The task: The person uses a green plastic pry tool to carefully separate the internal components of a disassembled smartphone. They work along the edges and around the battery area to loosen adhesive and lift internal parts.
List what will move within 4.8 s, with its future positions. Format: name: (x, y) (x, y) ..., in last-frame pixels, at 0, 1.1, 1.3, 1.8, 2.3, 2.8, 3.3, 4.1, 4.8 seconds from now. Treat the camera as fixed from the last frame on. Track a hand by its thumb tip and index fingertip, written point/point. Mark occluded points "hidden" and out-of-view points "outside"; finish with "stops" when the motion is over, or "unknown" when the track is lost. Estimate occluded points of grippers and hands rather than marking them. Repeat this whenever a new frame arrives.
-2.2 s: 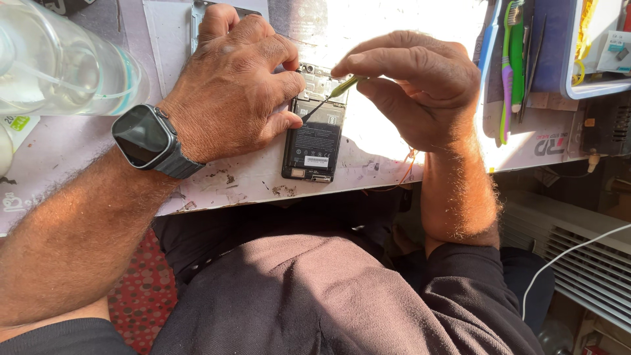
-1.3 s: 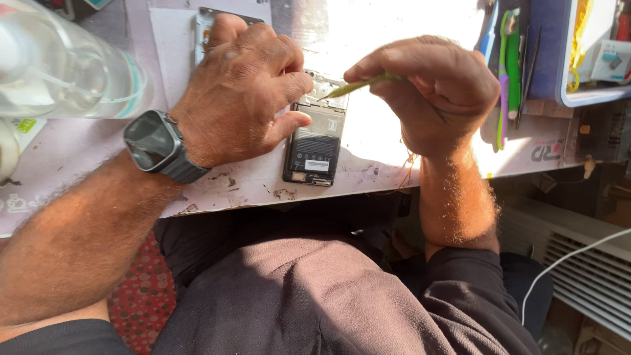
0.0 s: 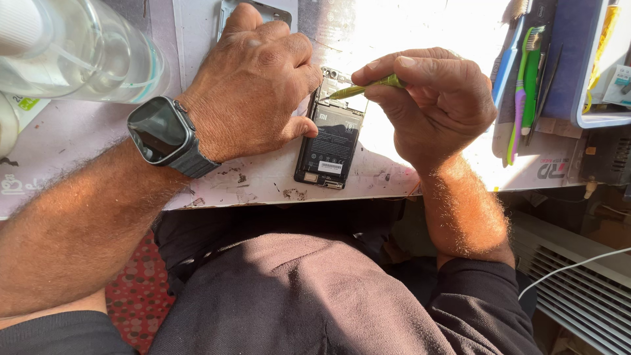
green precision screwdriver / pry tool: (359, 90) (334, 94) (338, 101) (343, 97) (349, 94) (351, 94) (352, 94) (347, 94) (346, 95)
left hand: (315, 134)/(306, 79) (319, 138)/(307, 83) (316, 135)/(304, 80) (319, 137)/(323, 91) (317, 139)/(325, 92) (316, 139)/(324, 94) (319, 137)/(326, 92) stops
right hand: (374, 93)/(399, 65) (346, 108)/(345, 90) (349, 122)/(352, 107) (351, 115)/(352, 94) (358, 105)/(359, 83) (362, 102)/(362, 83) (360, 107)/(363, 83) (354, 102)/(360, 83) (352, 108)/(354, 88)

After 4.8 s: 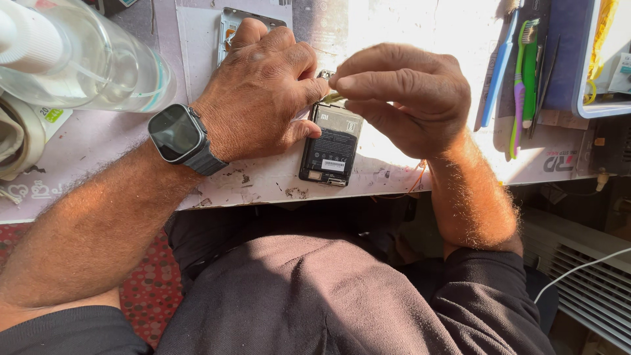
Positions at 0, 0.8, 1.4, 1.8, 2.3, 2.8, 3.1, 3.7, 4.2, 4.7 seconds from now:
green precision screwdriver / pry tool: (335, 98) (341, 95) (343, 86) (349, 88) (353, 85) (366, 79) (346, 90) (337, 95) (345, 96) (367, 95)
left hand: (317, 139)/(324, 94) (285, 69)/(311, 65) (293, 86)/(311, 76) (311, 105)/(311, 94) (275, 103)/(271, 80) (326, 110)/(311, 58) (340, 101)/(328, 86) (343, 104)/(330, 106) (354, 105)/(349, 98) (364, 114)/(358, 106)
right hand: (342, 110)/(341, 91) (341, 100)/(345, 73) (347, 87)/(345, 66) (371, 82)/(381, 53) (362, 78)/(380, 48) (368, 74)/(383, 53) (333, 108)/(351, 81) (484, 136)/(546, 108) (393, 90)/(425, 48) (382, 69)/(415, 14)

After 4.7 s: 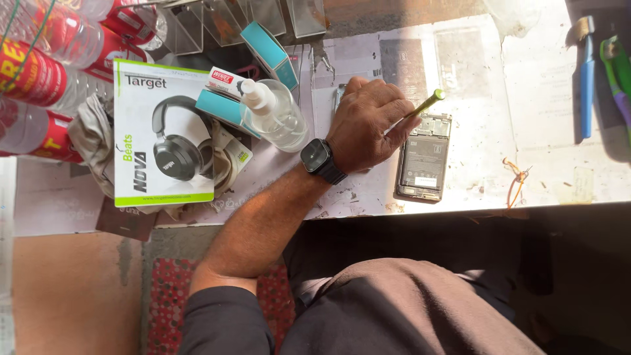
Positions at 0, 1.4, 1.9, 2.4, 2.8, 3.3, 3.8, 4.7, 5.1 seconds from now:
green precision screwdriver / pry tool: (416, 111) (395, 106) (483, 127) (418, 118) (429, 125) (452, 100) (441, 109) (423, 110) (420, 110)
left hand: (417, 124)/(412, 120) (397, 117)/(388, 113) (481, 138)/(473, 132) (422, 129)/(414, 122) (432, 136)/(424, 128) (422, 145)/(415, 109) (419, 166)/(408, 118) (419, 167)/(403, 120) (419, 162)/(404, 122)
right hand: (427, 97)/(436, 61) (509, 115)/(545, 65) unknown

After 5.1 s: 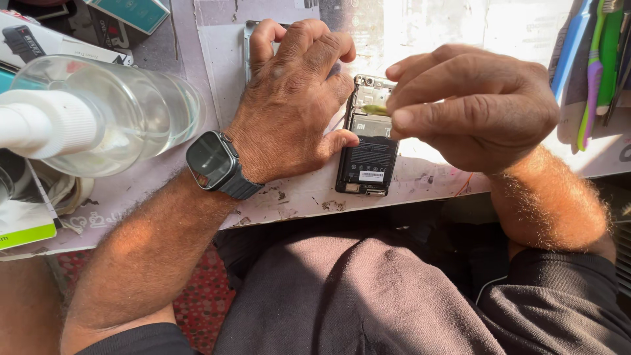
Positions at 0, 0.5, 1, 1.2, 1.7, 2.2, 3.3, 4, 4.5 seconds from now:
left hand: (360, 151)/(343, 86) (356, 138)/(344, 92) (342, 123)/(344, 91) (344, 126)/(344, 92) (354, 139)/(348, 95) (301, 70)/(337, 58) (307, 53)/(330, 50) (306, 36)/(317, 31) (280, 21)/(283, 19)

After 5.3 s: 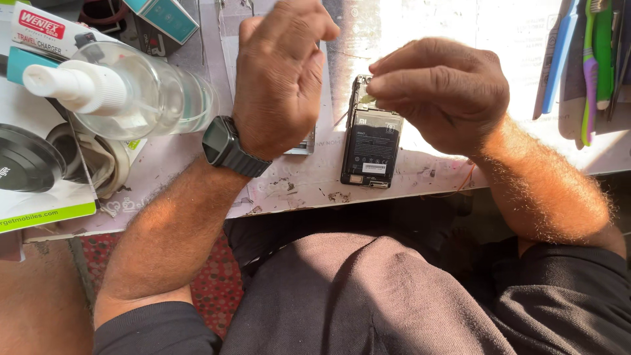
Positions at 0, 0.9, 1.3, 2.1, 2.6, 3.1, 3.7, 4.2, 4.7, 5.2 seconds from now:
green precision screwdriver / pry tool: (367, 99) (431, 48) (426, 41) (421, 45) (398, 50) (389, 49) (392, 46) (388, 51) (389, 51) (380, 56)
left hand: (312, 52)/(330, 40) (328, 114)/(324, 105) (301, 115)/(293, 115) (357, 123)/(359, 94) (358, 126)/(364, 96) (358, 126)/(364, 97) (358, 132)/(364, 97) stops
right hand: (377, 104)/(374, 86) (455, 35)/(475, 2) (440, 39)/(459, 12) (427, 49)/(454, 14) (405, 57)/(426, 14) (399, 53)/(416, 16) (400, 46)/(421, 12) (390, 59)/(418, 18) (393, 55)/(420, 18) (379, 66)/(390, 32)

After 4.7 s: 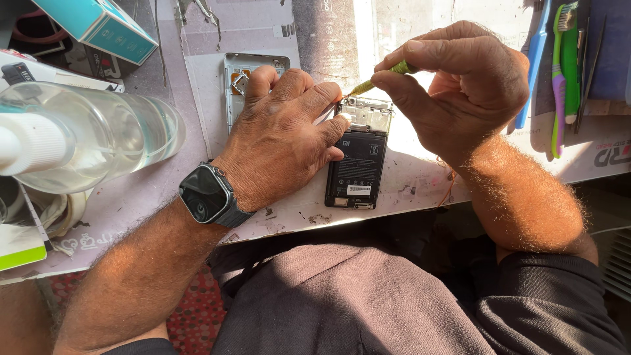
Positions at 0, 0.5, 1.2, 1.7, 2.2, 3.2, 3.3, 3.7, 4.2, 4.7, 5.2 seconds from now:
green precision screwdriver / pry tool: (373, 83) (364, 91) (357, 96) (361, 94) (358, 104) (357, 101) (359, 103) (359, 100) (355, 104) (357, 104) (362, 97)
right hand: (376, 85)/(407, 51) (362, 99)/(375, 68) (364, 107)/(366, 91) (367, 102)/(367, 80) (366, 106)/(367, 87) stops

